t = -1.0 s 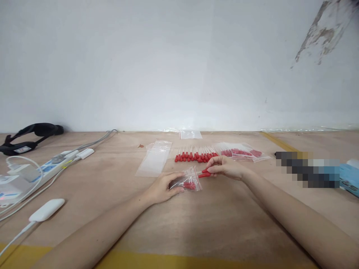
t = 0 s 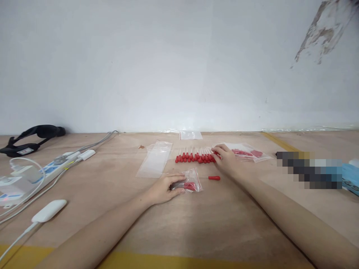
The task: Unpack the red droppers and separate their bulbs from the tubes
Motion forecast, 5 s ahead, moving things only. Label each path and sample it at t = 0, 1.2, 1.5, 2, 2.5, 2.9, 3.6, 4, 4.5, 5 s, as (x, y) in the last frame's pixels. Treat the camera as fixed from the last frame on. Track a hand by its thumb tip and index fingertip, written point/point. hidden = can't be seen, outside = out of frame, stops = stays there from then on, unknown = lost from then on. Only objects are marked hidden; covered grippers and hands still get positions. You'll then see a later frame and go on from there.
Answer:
clear zip bag: (187, 182) (187, 182) (188, 183) (188, 184) (187, 190) (191, 187) (191, 185) (188, 185) (180, 193) (175, 190)
red-bulb dropper: (211, 178) (217, 142) (206, 154) hidden hidden hidden hidden hidden hidden hidden
small bunch of red-bulb droppers: (187, 185) (187, 186) (187, 187) (188, 187) (191, 194) (202, 178) (209, 172) (222, 149) (194, 151) (190, 154)
left hand: (185, 191)/(188, 178) (185, 191)/(188, 177) (185, 190)/(188, 181) (185, 196)/(191, 178) (188, 202)/(194, 181) (187, 199)/(193, 177) (185, 197)/(193, 180) (186, 187)/(189, 183) (180, 174)/(185, 172) (173, 177)/(176, 170)
right hand: (213, 153)/(210, 151) (221, 142)/(222, 142) (203, 153)/(204, 153) (200, 186)/(198, 185) (200, 203)/(198, 196) (201, 182)/(203, 179) (211, 173)/(212, 169) (226, 145)/(225, 144) (194, 152)/(191, 150) (188, 153)/(189, 151)

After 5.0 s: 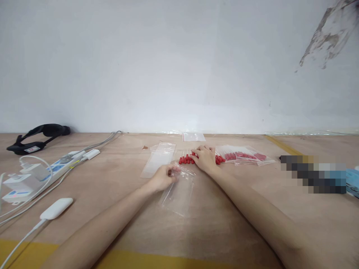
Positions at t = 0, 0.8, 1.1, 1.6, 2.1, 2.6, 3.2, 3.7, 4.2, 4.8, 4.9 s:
clear zip bag: (179, 191) (161, 157) (160, 158) stops
clear zip bag: (246, 155) (245, 155) (250, 146) (193, 187) (190, 192) (187, 194) (186, 194) (189, 192) (192, 187) stops
left hand: (177, 178)/(180, 171) (168, 167)/(166, 158) (166, 166)/(166, 159) (192, 184)/(194, 170) (193, 186)/(200, 177) (194, 182)/(197, 185) (196, 189)/(194, 193) (189, 181)/(198, 176) (189, 193)/(191, 176) stops
right hand: (191, 155)/(192, 153) (247, 160)/(245, 160) (262, 139)/(261, 139) (201, 176)/(201, 178) (199, 186)/(199, 178) (199, 192)/(195, 188) (202, 190)/(202, 195) (203, 185)/(199, 188) (198, 188)/(197, 184) (200, 185)/(196, 180) (199, 190)/(194, 183)

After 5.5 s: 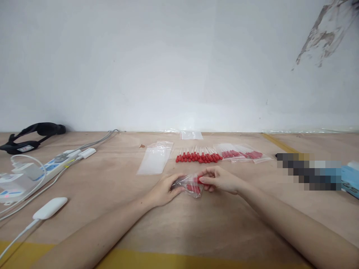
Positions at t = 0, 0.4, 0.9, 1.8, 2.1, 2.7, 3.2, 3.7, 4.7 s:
clear zip bag: (187, 185) (187, 183) (186, 183) (187, 183) (187, 184) (188, 185) (188, 186) (181, 187) (174, 199)
small bunch of red-bulb droppers: (198, 180) (221, 159) (205, 149) (218, 154) (218, 154) (218, 154) (218, 154) hidden hidden
small bunch of red-bulb droppers: (189, 188) (188, 185) (187, 185) (188, 185) (188, 187) (193, 182) (202, 177) (211, 139) hidden
left hand: (185, 188)/(187, 176) (183, 188)/(185, 174) (183, 188)/(185, 175) (183, 189)/(186, 175) (184, 189)/(186, 175) (186, 193)/(188, 175) (183, 195)/(187, 177) (188, 205)/(199, 189) (177, 183)/(177, 175)
right hand: (198, 180)/(198, 180) (225, 155)/(225, 155) (204, 149)/(202, 146) (213, 157)/(212, 159) (196, 186)/(194, 184) (199, 186)/(196, 184) (207, 181)/(206, 175) (215, 141)/(215, 134) (231, 162)/(229, 154)

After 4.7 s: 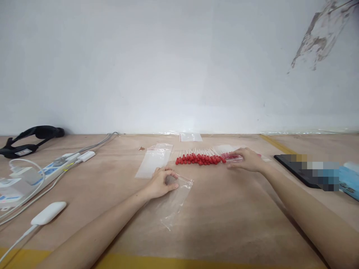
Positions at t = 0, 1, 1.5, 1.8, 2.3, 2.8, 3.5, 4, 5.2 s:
clear zip bag: (174, 201) (156, 160) (149, 163) stops
clear zip bag: (229, 154) (229, 151) (208, 153) (187, 201) (181, 198) (183, 198) (183, 199) (183, 195) (187, 190)
left hand: (177, 186)/(177, 177) (164, 170)/(160, 161) (162, 162)/(162, 152) (193, 203)/(198, 180) (189, 189)/(196, 178) (193, 188)/(196, 191) (193, 187)/(190, 192) (188, 179)/(193, 172) (186, 201)/(186, 177)
right hand: (230, 163)/(228, 156) (231, 152)/(236, 157) (221, 147)/(218, 145) (193, 184)/(191, 184) (194, 192)/(195, 181) (194, 189)/(198, 185) (200, 190)/(201, 194) (206, 194)/(199, 196) (192, 191)/(192, 184)

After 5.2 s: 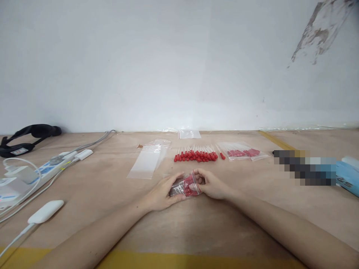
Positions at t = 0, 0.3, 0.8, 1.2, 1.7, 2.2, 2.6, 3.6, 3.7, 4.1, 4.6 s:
small bunch of red-bulb droppers: hidden (190, 180) (196, 176) (228, 144) (220, 153) (219, 155) (219, 155) hidden hidden hidden hidden
small bunch of red-bulb droppers: hidden hidden hidden (188, 185) (189, 185) (187, 186) (188, 187) (225, 142) (229, 136) (220, 152) (219, 153)
right hand: (190, 188)/(190, 181) (190, 183)/(191, 182) (196, 176)/(195, 176) (234, 143)/(230, 141) (221, 157)/(218, 155) (199, 184)/(197, 185) (193, 198)/(193, 191) (229, 138)/(229, 138) (234, 136)/(234, 133) (222, 154)/(218, 151) (218, 157)/(217, 160)

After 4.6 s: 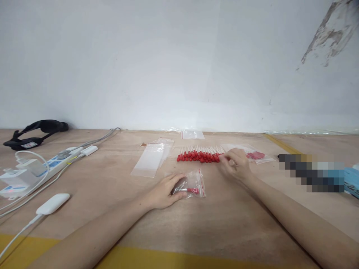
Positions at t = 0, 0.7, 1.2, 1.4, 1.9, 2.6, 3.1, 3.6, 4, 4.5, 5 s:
clear zip bag: (189, 185) (188, 185) (183, 180) (178, 179) (178, 178) (168, 170) (152, 158) (148, 160) stops
clear zip bag: (239, 153) (239, 153) hidden hidden hidden (238, 154) (242, 173) (190, 191) (197, 182) stops
red-bulb dropper: (190, 191) (191, 186) (214, 152) (225, 139) (218, 154) hidden hidden hidden hidden hidden hidden
left hand: (186, 195)/(187, 176) (186, 194)/(188, 174) (178, 187)/(183, 182) (184, 192)/(194, 184) (183, 185)/(191, 181) (162, 165)/(159, 164) (147, 157)/(145, 152) (186, 193)/(181, 176) (189, 171)/(183, 163) (194, 181)/(188, 170) (194, 181)/(192, 174)
right hand: (222, 158)/(221, 161) (197, 186)/(198, 189) (221, 147)/(223, 149) (232, 141)/(234, 140) (216, 154)/(217, 155) (234, 158)/(236, 154) (240, 178)/(253, 186) (197, 186)/(193, 185) (192, 187)/(186, 172) (195, 178)/(188, 177) (193, 177)/(188, 179)

